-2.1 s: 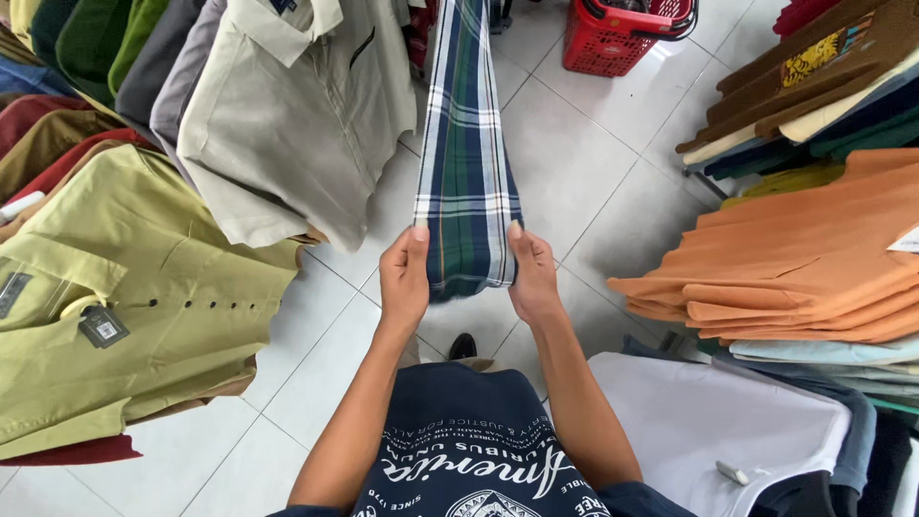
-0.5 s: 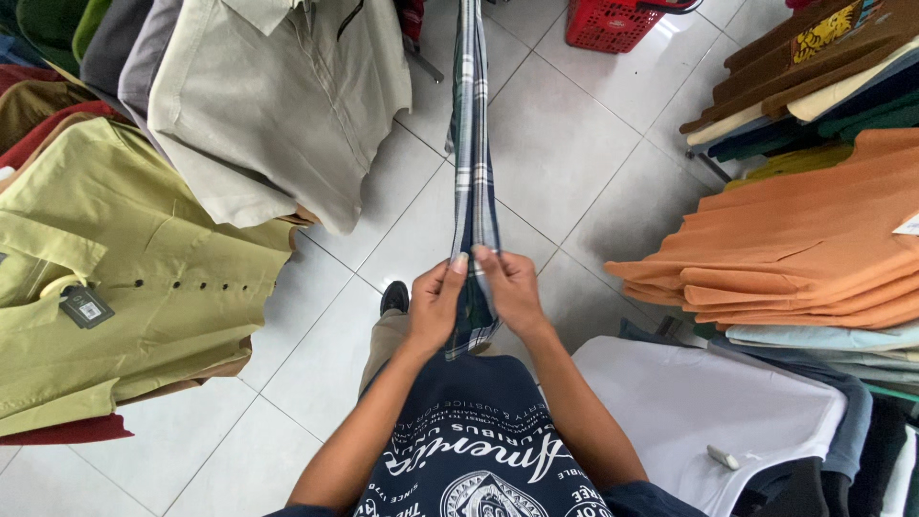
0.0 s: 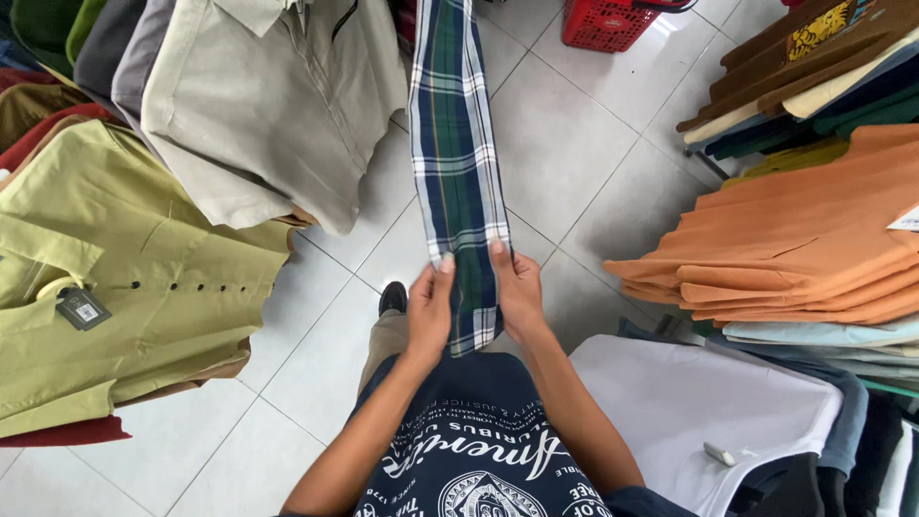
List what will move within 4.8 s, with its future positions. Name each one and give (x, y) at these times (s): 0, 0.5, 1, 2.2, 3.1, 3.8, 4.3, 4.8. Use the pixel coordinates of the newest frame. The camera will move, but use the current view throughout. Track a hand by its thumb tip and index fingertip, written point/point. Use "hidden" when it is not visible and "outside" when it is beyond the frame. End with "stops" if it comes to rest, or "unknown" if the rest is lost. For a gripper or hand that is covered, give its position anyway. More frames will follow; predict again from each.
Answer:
green and navy plaid shirt on hanger: (454, 158) (431, 145) (434, 147) (426, 131) (419, 99) outside outside outside
left hand: (447, 259)/(455, 286) (424, 235)/(436, 248) (425, 239)/(426, 278) (414, 251)/(419, 293) (441, 266)/(442, 298) (437, 95)/(429, 100) outside outside
right hand: (496, 241)/(488, 270) (488, 242)/(462, 246) (489, 232)/(484, 255) (461, 236)/(468, 267) (453, 264)/(453, 282) (562, 125)/(551, 119) outside outside

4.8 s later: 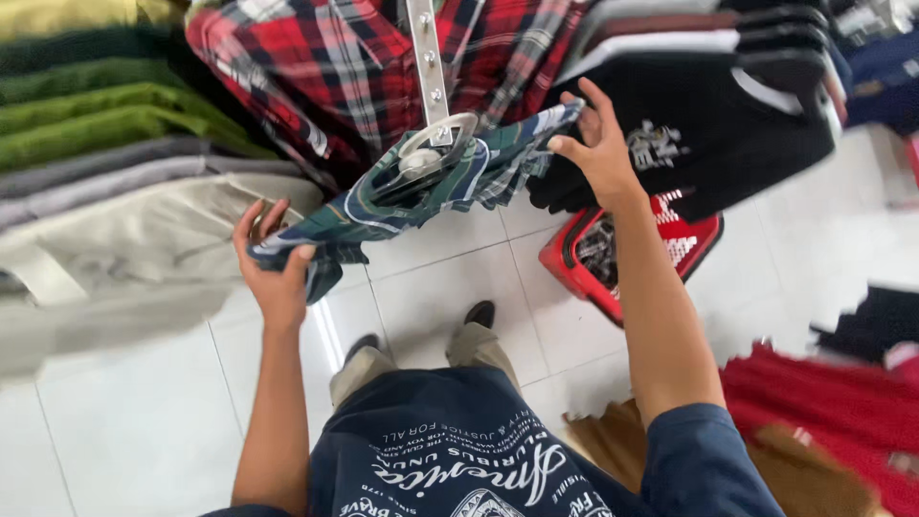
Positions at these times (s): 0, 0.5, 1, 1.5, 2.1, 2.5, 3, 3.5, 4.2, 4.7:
green and navy plaid shirt on hanger: (416, 190) (421, 222) (445, 261) (466, 311) (455, 286) (456, 302) (489, 293) (513, 309) (491, 316) (457, 302)
left hand: (308, 246)/(260, 208) (310, 269)/(297, 257) (382, 329)/(359, 322) (396, 391)/(373, 377) (374, 411)/(364, 403) (405, 432)/(399, 425) (381, 464)/(386, 452) (433, 373)/(431, 361) (435, 417)/(439, 424) (398, 456)/(403, 463)
right hand: (552, 139)/(579, 85) (493, 175)/(512, 165) (567, 266)/(571, 225) (577, 343)/(579, 303) (579, 356)/(582, 327) (544, 406)/(554, 376) (577, 392)/(586, 371) (637, 445)/(624, 443) (629, 379)/(641, 378) (570, 368)/(575, 378)

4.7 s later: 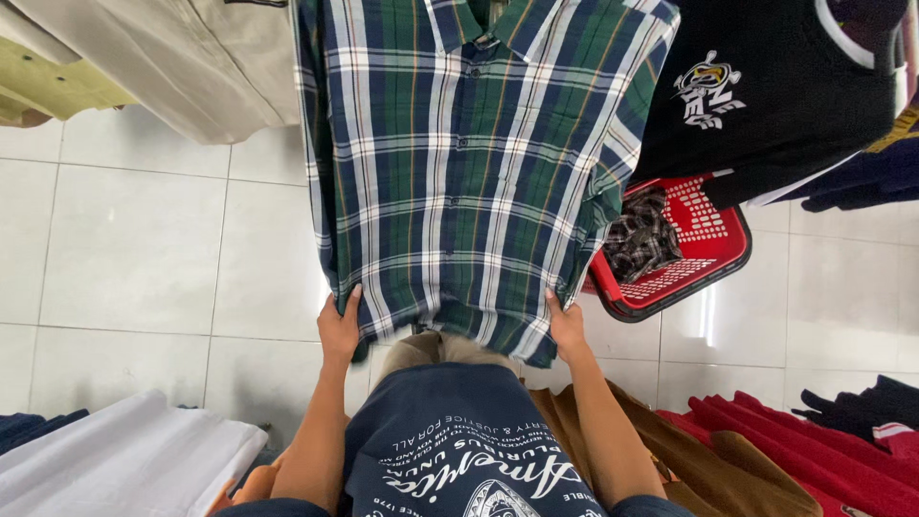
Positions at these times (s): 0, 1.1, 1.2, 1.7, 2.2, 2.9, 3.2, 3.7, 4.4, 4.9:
green and navy plaid shirt on hanger: (467, 172) (471, 153) (477, 145) (464, 165) (472, 169) (474, 150) (466, 184) (476, 144) (465, 175) (472, 107)
left hand: (355, 283)/(357, 299) (378, 264)/(374, 264) (457, 271)/(443, 261) (348, 260)/(340, 258) (354, 261)/(357, 284) (330, 235)/(330, 251) (339, 269)/(346, 293) (392, 257)/(379, 239) (354, 279)/(350, 277) (359, 326)/(355, 320)
right hand: (550, 293)/(550, 309) (536, 275)/(541, 275) (463, 288)/(473, 285) (564, 287)/(570, 286) (571, 291)/(575, 292) (605, 273)/(610, 259) (568, 307)/(570, 314) (530, 261)/(551, 264) (556, 290)/(564, 314) (560, 329)/(563, 325)

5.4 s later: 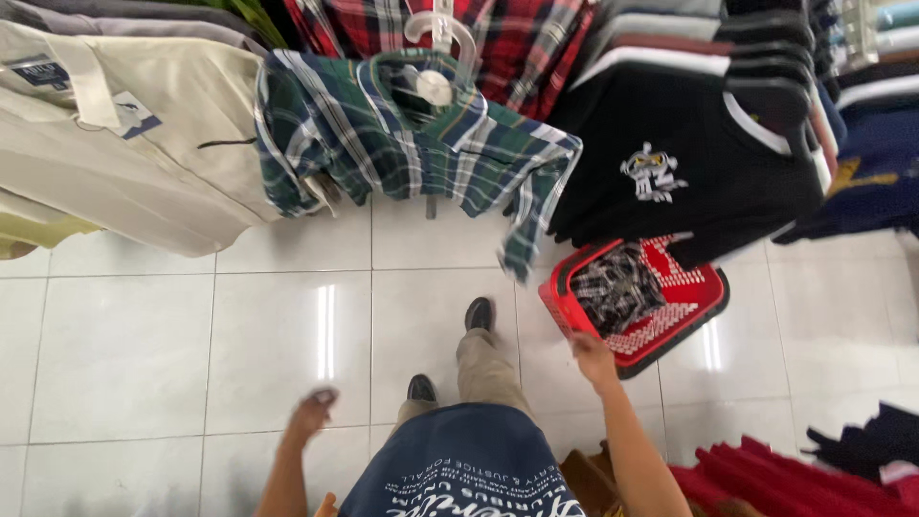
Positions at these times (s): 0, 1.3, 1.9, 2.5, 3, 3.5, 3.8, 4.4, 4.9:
green and navy plaid shirt on hanger: (416, 151) (442, 172) (454, 152) (454, 69) (452, 21) (450, 2) outside outside outside
left hand: (337, 404)/(345, 383) (419, 33)/(424, 50) (431, 2)/(436, 8) outside outside outside outside outside outside
right hand: (574, 345)/(570, 337) (473, 56)/(466, 71) (481, 35)/(472, 57) outside outside outside outside outside outside

